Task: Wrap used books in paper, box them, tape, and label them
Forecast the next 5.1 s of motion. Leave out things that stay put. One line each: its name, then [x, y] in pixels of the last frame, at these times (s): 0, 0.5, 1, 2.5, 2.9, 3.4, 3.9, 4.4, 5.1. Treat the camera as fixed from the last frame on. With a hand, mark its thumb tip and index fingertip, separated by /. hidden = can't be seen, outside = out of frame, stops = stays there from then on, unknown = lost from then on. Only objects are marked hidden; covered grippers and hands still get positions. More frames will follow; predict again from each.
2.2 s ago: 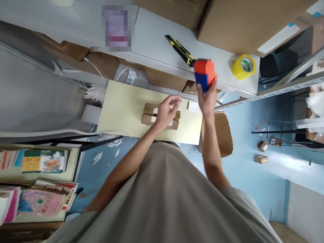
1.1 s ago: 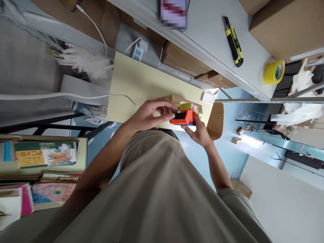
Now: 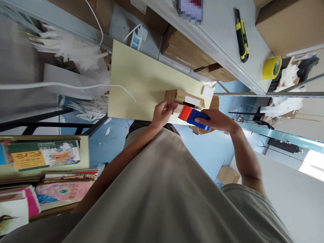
orange and blue tape dispenser: [195, 117] [199, 104] [194, 103] [198, 109] [213, 114] [205, 112] [206, 112] [260, 83] [256, 64]
small cardboard box: [184, 101] [184, 101] [184, 101] [183, 105] [180, 103] [178, 102] [179, 103] [220, 113] [184, 103]
left hand: [179, 102]/[173, 107] [171, 95]/[167, 101] [167, 96]/[166, 98] [169, 97]/[166, 97] [167, 96]/[164, 95] [166, 97]/[163, 95] [167, 96]/[165, 96] [246, 100]/[251, 88] [178, 97]/[166, 92]
right hand: [193, 119]/[200, 122] [196, 104]/[209, 110] [190, 103]/[202, 108] [195, 110]/[197, 107] [211, 115]/[214, 115] [205, 112]/[205, 110] [203, 114]/[203, 114] [252, 92]/[250, 85] [221, 99]/[217, 90]

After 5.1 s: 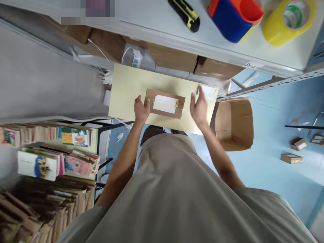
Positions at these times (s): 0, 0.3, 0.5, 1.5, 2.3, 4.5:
small cardboard box: [165, 103] [165, 103] [164, 104] [162, 95] [158, 101] [158, 101]
white adhesive label: [209, 92] [209, 92] [209, 92] [209, 92] [209, 92] [192, 88]
left hand: [151, 96]/[144, 93] [157, 101]/[149, 100] [152, 100]/[147, 106] [143, 107]/[147, 105] [194, 98]/[195, 95] unknown
right hand: [194, 91]/[199, 82] [173, 108]/[182, 104] [179, 107]/[177, 106] [177, 112]/[179, 111] [213, 97]/[214, 98] [199, 84]/[197, 93]

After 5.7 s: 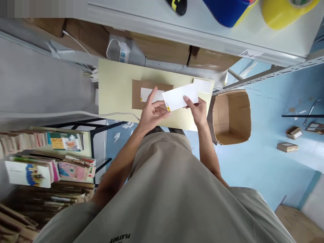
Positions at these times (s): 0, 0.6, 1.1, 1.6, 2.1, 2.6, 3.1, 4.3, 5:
white adhesive label: [180, 97] [148, 98] [113, 93] [90, 89] [77, 86] [74, 90] [73, 91] [74, 106] [76, 111]
label backing paper: hidden hidden hidden hidden hidden hidden hidden [65, 101] [44, 83]
left hand: [174, 113]/[170, 99] [133, 120]/[134, 120] [99, 115]/[102, 116] [72, 111]/[77, 113] [49, 108]/[59, 111] [41, 111]/[56, 114] [44, 113]/[56, 115] [74, 112]/[77, 111] unknown
right hand: [182, 94]/[184, 101] [146, 99]/[158, 106] [100, 93]/[121, 100] [78, 89]/[105, 97] [72, 85]/[99, 93] [72, 89]/[96, 97] [70, 90]/[95, 98] [55, 108]/[71, 113] [64, 111]/[81, 120]

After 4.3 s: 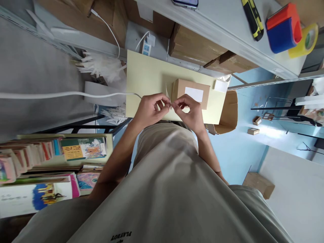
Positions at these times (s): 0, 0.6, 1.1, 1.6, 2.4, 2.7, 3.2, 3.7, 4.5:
white adhesive label: [170, 101] [182, 105] [185, 103] [207, 101] [201, 103] [201, 101] [193, 96] [189, 94] [189, 94]
label backing paper: [168, 97] [140, 78] [116, 62] hidden hidden hidden hidden hidden hidden
right hand: [169, 103]/[173, 107] [193, 105]/[193, 113] [196, 105]/[195, 108] [200, 111]/[199, 111] [209, 104]/[205, 108] [208, 102]/[204, 106] [201, 96]/[200, 101] [197, 95]/[196, 98] [194, 96]/[195, 99]

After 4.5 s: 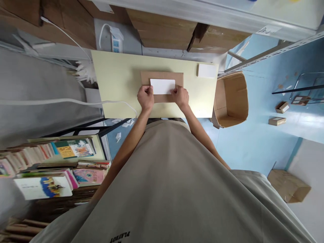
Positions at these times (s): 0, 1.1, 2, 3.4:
small cardboard box: [162, 86] [162, 86] [171, 105] [250, 138]
white adhesive label: [163, 86] [163, 86] [173, 95] [241, 129]
left hand: [151, 85]/[150, 89] [152, 88]/[151, 89] [160, 111]/[151, 103] [235, 146]/[229, 139]
right hand: [171, 88]/[172, 91] [152, 79]/[155, 83] [189, 117]/[192, 108] [253, 139]/[250, 133]

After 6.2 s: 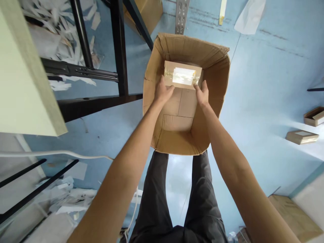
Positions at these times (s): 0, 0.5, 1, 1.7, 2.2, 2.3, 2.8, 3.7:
small cardboard box: [183, 75] [174, 69] [174, 69] hidden hidden hidden hidden hidden
left hand: [172, 88]/[164, 77] [170, 156]/[169, 143] outside unknown
right hand: [193, 84]/[201, 79] [182, 146]/[188, 137] unknown

